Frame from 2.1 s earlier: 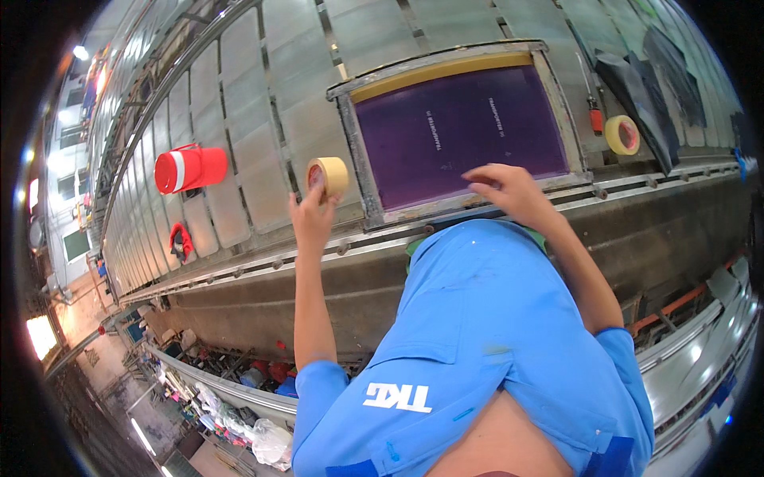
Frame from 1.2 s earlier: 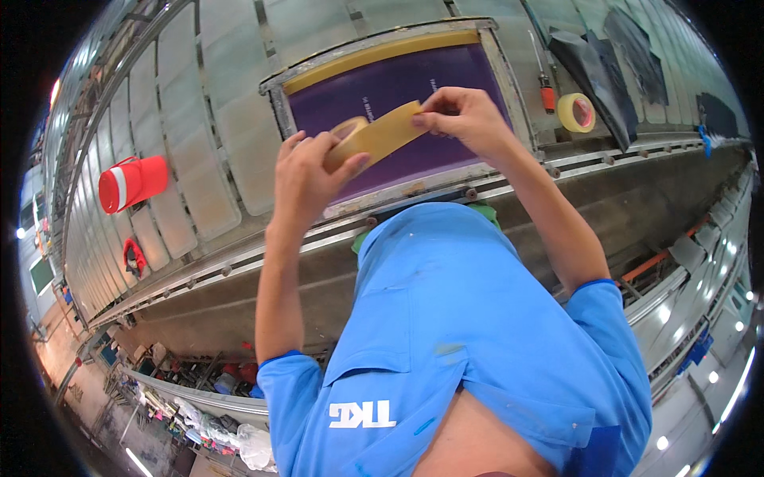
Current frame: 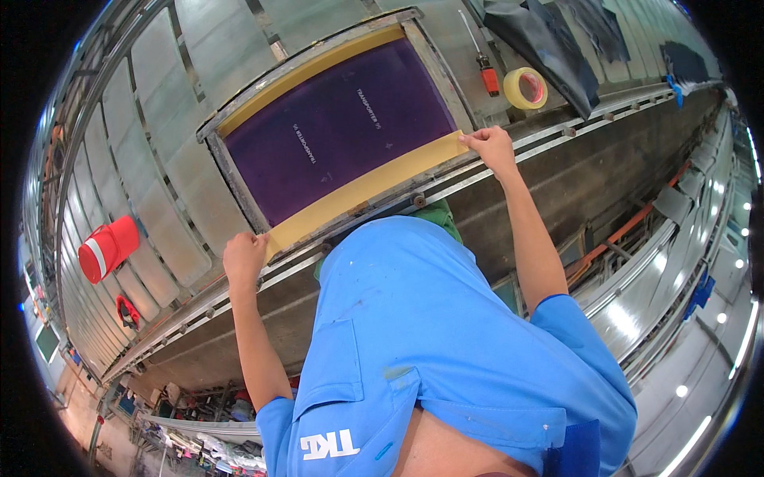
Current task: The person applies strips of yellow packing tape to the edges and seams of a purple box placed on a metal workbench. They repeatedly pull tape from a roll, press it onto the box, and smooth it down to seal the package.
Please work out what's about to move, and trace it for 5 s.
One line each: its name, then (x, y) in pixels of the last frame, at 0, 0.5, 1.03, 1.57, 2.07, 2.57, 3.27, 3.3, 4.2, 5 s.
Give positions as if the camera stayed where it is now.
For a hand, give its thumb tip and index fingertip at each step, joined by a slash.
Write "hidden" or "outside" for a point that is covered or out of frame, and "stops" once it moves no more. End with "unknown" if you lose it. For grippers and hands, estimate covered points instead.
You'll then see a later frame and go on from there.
yellow tape roll: (258, 247) hidden hidden hidden hidden (89, 190) hidden (43, 192) (189, 224) (184, 214)
left hand: (265, 236)/(253, 244) (264, 230)/(253, 239) (266, 232)/(252, 241) (267, 239)/(251, 245) (267, 237)/(253, 244) (85, 178)/(95, 193) unknown
right hand: (461, 138)/(471, 141) (461, 138)/(469, 143) (467, 137)/(474, 143) (465, 138)/(475, 143) (468, 135)/(475, 139) (285, 321)/(252, 342) (398, 99)/(348, 73) (386, 86)/(329, 57) (94, 201)/(150, 135) (105, 203)/(161, 148)

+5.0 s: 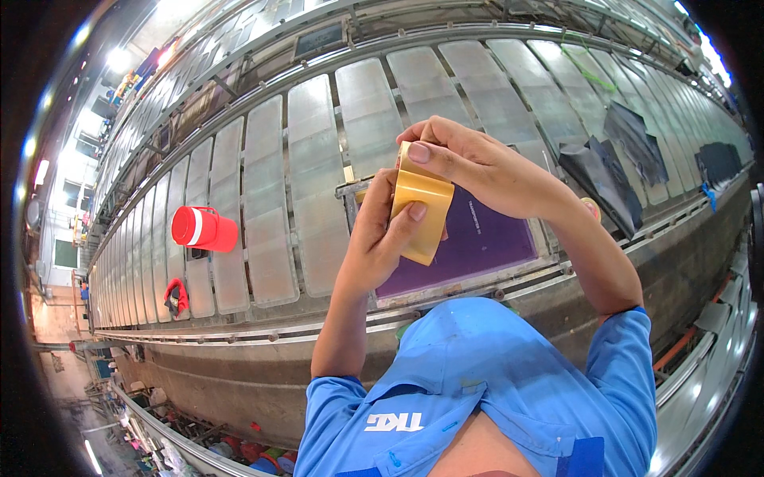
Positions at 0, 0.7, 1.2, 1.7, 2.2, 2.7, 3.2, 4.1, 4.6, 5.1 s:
yellow tape roll: (423, 191) (421, 207) (423, 206) (404, 197) (345, 171) (310, 236) (307, 229) (260, 218) (307, 258) (307, 258)
long strip of yellow tape: hidden hidden hidden hidden hidden (447, 195) (429, 205) (604, 115) (535, 178) (484, 166)
left hand: (422, 204)/(422, 179) (415, 200)/(420, 181) (410, 203)/(423, 181) (360, 202)/(386, 161) (343, 165)/(348, 161) (318, 233)/(324, 226) (304, 219)/(302, 226) (259, 222)/(260, 227) (393, 237)/(349, 188) (407, 243)/(407, 234)
right hand: (413, 149)/(412, 158) (399, 162)/(425, 168) (397, 160)/(431, 170) (384, 135)/(393, 135) (530, 173)/(458, 138) (590, 169)/(577, 153) (568, 174)/(564, 173) (658, 141)/(656, 138) (628, 175)/(626, 134) (615, 61)/(640, 10)

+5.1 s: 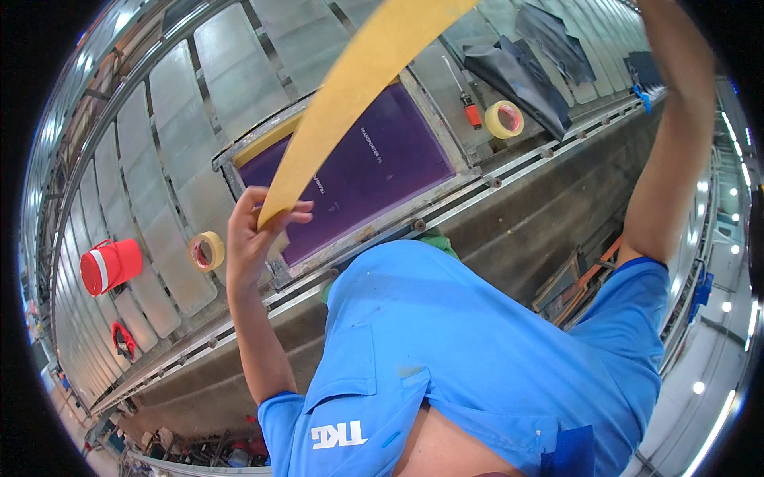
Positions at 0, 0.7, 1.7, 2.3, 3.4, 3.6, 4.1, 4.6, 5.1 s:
long strip of yellow tape: (346, 89) (360, 209) (373, 198) (373, 210) (370, 219) stops
left hand: (288, 209)/(286, 197) (267, 258)/(263, 260) (289, 259)/(289, 246) (287, 266)/(288, 257) (288, 276)/(292, 266) (288, 273)/(290, 262) (276, 256)/(271, 254) (278, 256)/(271, 254) (275, 258)/(260, 253)

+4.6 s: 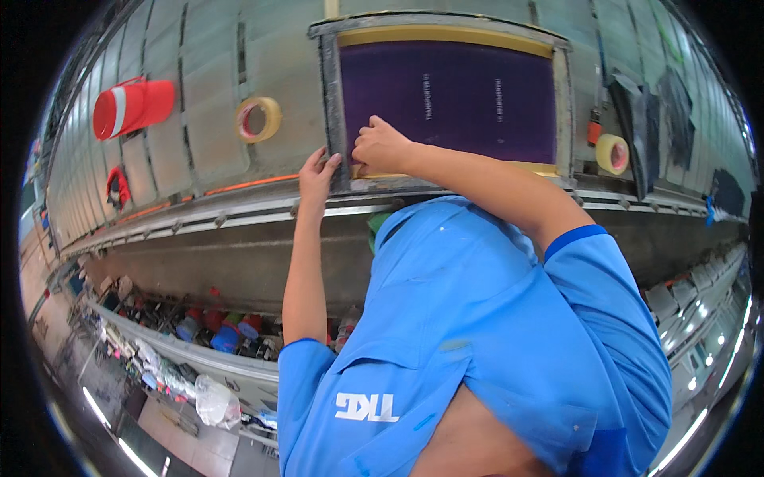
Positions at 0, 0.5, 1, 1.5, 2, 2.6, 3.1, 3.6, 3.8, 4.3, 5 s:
purple screen in a metal frame: (451, 101) (451, 101) (451, 101) (451, 101) (451, 101) (451, 101) (451, 101) outside outside (436, 41) (450, 75)
long strip of yellow tape: (460, 169) (460, 169) (460, 169) (460, 169) (460, 169) (460, 169) (472, 130) outside outside (356, 55) (384, 70)
left hand: (337, 156)/(327, 149) (334, 156)/(318, 144) (370, 193)/(360, 177) (354, 204)/(353, 181) (362, 202)/(351, 183) (348, 140)/(321, 135) (271, 63)/(258, 74) (492, 57)/(489, 56) (401, 46)/(395, 52) (362, 127)/(348, 121) (301, 125)/(274, 123)
right hand: (364, 173)/(371, 157) (547, 161)/(546, 146) (519, 197)/(520, 174) (545, 197)/(556, 173) (543, 196)/(555, 173) (561, 119)/(576, 114) (617, 102)/(613, 94) (612, 84)/(618, 79) (593, 130)/(580, 96) (530, 133)/(551, 116) (529, 155)/(545, 143)

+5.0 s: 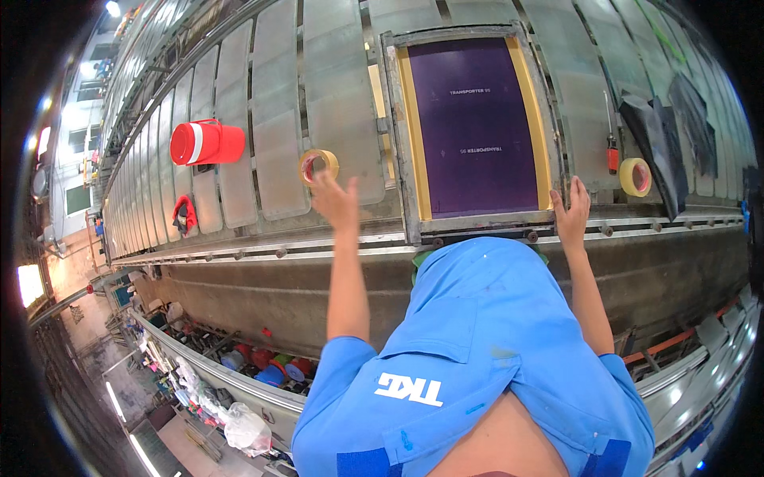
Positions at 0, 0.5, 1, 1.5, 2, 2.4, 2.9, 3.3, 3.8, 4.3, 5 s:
yellow tape roll: (319, 167) (425, 199) (453, 215) (406, 215) (402, 221) hidden hidden hidden (391, 186) outside (509, 122)
left hand: (354, 177)/(331, 175) (424, 225)/(413, 216) (462, 237)/(447, 224) (414, 209)/(402, 212) (409, 217)/(393, 220) (410, 213)/(392, 215) (407, 213)/(392, 217) (405, 215)/(386, 217) (397, 173)/(378, 181) outside/(264, 2) (483, 136)/(482, 114)
right hand: (553, 191)/(568, 178) (454, 219)/(448, 181) (476, 214)/(478, 211) (552, 196)/(554, 198) (545, 201)/(552, 204) (545, 202)/(549, 207) (546, 203)/(550, 208) (545, 203)/(549, 207) (558, 196)/(562, 197) (469, 269)/(450, 230) (505, 75)/(525, 85)

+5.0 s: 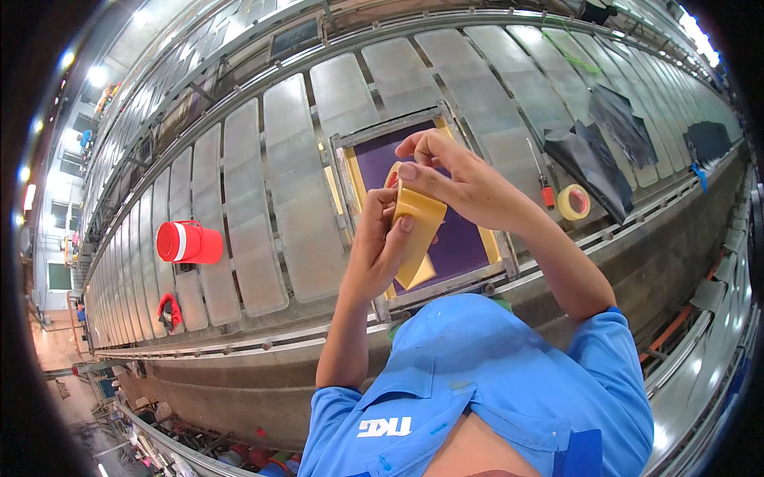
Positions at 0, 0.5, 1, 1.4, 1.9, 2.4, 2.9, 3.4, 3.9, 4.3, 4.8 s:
yellow tape roll: (413, 200) (425, 224) (423, 230) (423, 245) (404, 212) (378, 249) (335, 257) (289, 252) (308, 268) stops
short strip of yellow tape: hidden hidden hidden hidden hidden (467, 232) (438, 236) (533, 166) (452, 242) (455, 226) (435, 262)
left hand: (409, 215)/(407, 198) (408, 218)/(412, 203) (400, 223)/(411, 208) (403, 232)/(413, 221) (380, 200)/(392, 201) (366, 246)/(366, 249) (336, 246)/(333, 255) (296, 253)/(293, 256) (458, 269)/(424, 208) (391, 264)/(390, 259) (376, 284)/(368, 273)
right hand: (411, 166)/(432, 167) (403, 182)/(431, 186) (401, 188)/(427, 193) (416, 202)/(421, 200) (467, 230)/(441, 184) (508, 222)/(509, 208) (529, 209)/(525, 210) (588, 194)/(587, 187) (515, 230)/(489, 218) (528, 197)/(532, 170) (501, 245)/(500, 242)

